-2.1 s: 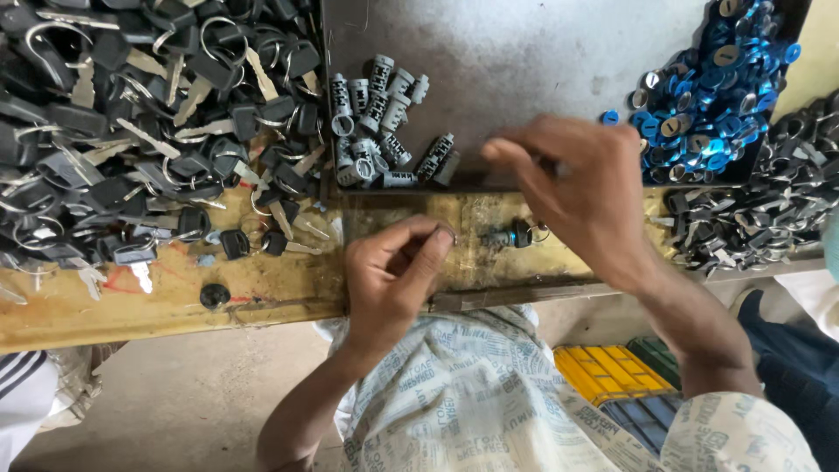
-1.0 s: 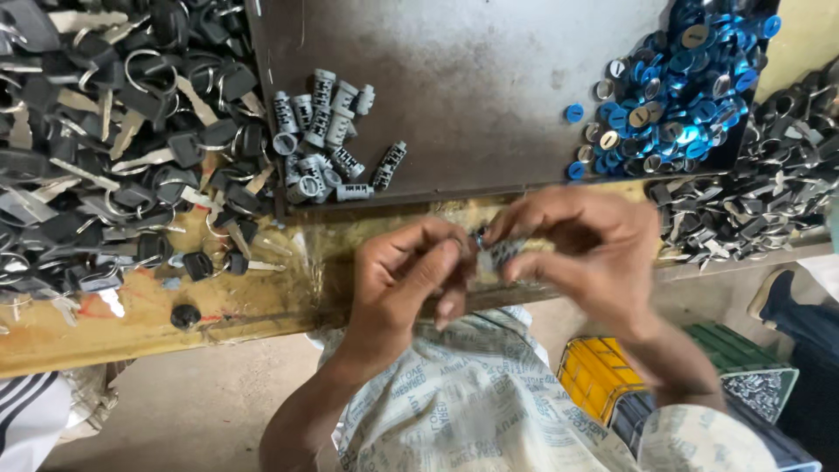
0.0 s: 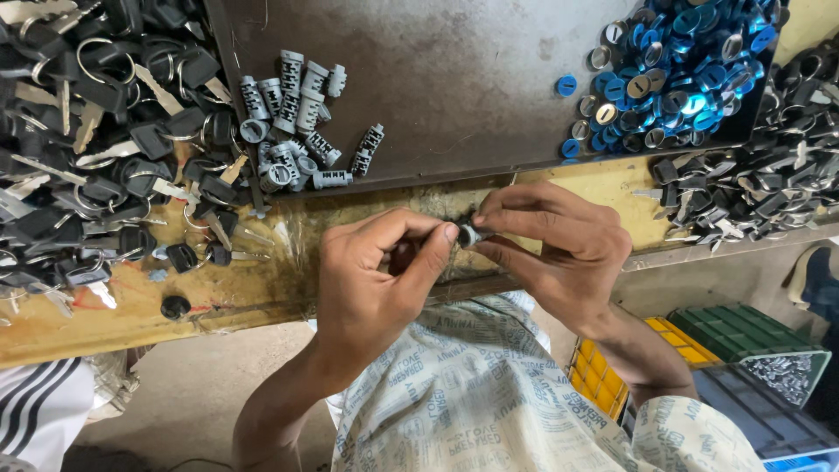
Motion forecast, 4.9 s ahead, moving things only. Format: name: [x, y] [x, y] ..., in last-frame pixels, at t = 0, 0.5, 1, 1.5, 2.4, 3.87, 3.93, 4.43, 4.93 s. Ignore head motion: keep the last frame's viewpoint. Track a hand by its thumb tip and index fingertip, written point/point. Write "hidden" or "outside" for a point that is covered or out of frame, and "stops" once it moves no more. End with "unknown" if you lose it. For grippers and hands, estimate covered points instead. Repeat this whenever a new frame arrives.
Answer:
grey lock cylinder: [468, 235] [480, 252] [418, 235] [455, 237] hidden hidden hidden hidden hidden
black-headed keys with lock cylinder attached: [482, 221] [482, 221] [482, 221] [482, 221] [482, 221] [471, 248] [470, 244] [522, 247] hidden
blue round lock cap: [565, 85] [565, 85] hidden hidden [500, 269] [450, 250] [449, 249] hidden hidden
left hand: [448, 234]/[448, 244] [477, 263]/[468, 238] [412, 228]/[412, 223] [447, 237]/[450, 231] [495, 274]/[508, 262] [442, 244]/[464, 223] [444, 243]/[459, 223] [424, 191]/[401, 145] [382, 156]/[387, 104]
right hand: [477, 242]/[484, 216] [462, 260]/[486, 238] [587, 109]/[580, 84] [519, 204]/[522, 195] [486, 279]/[499, 269] [475, 246]/[479, 241] [476, 243]/[479, 239] [535, 256]/[536, 241] outside

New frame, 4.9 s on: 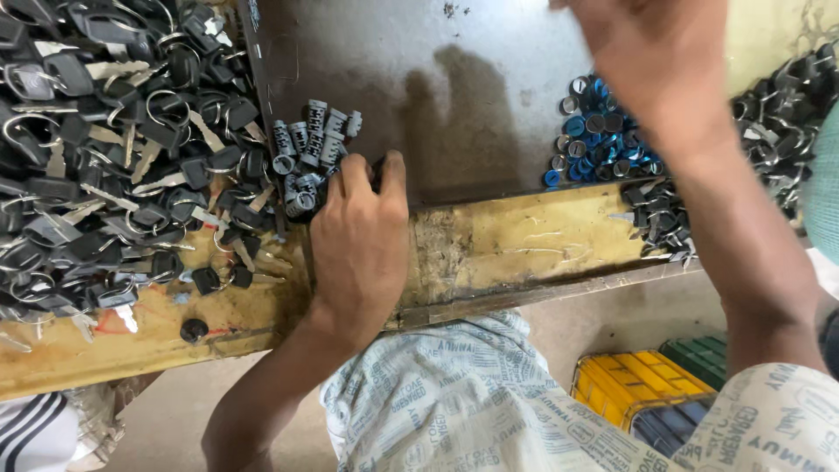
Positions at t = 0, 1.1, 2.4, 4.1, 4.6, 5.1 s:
left hand: [383, 197]/[387, 152] [408, 186]/[404, 165] [355, 246]/[394, 256] [364, 283]/[381, 290] [368, 280]/[382, 290] [378, 265]/[391, 277]
right hand: [551, 14]/[541, 16] [436, 153]/[443, 124] [409, 260]/[402, 223] unknown

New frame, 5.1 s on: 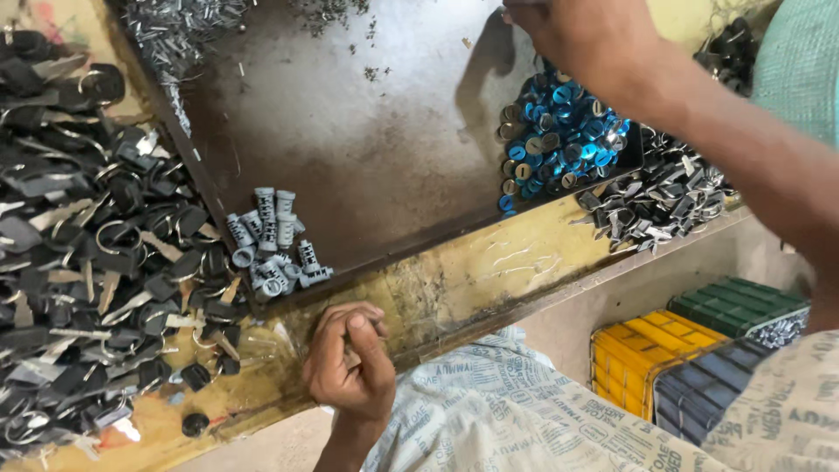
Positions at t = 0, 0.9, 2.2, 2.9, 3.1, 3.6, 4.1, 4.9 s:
tiny metal lock part: hidden hidden hidden [449, 287] [454, 288] [438, 273] [432, 281] [422, 294]
left hand: [356, 311]/[372, 317] [399, 285]/[411, 290] [403, 286]/[406, 289] [436, 289]/[445, 292] [444, 291]/[450, 292] [437, 279]/[432, 283] [419, 271]/[421, 276] [408, 295]/[422, 288]

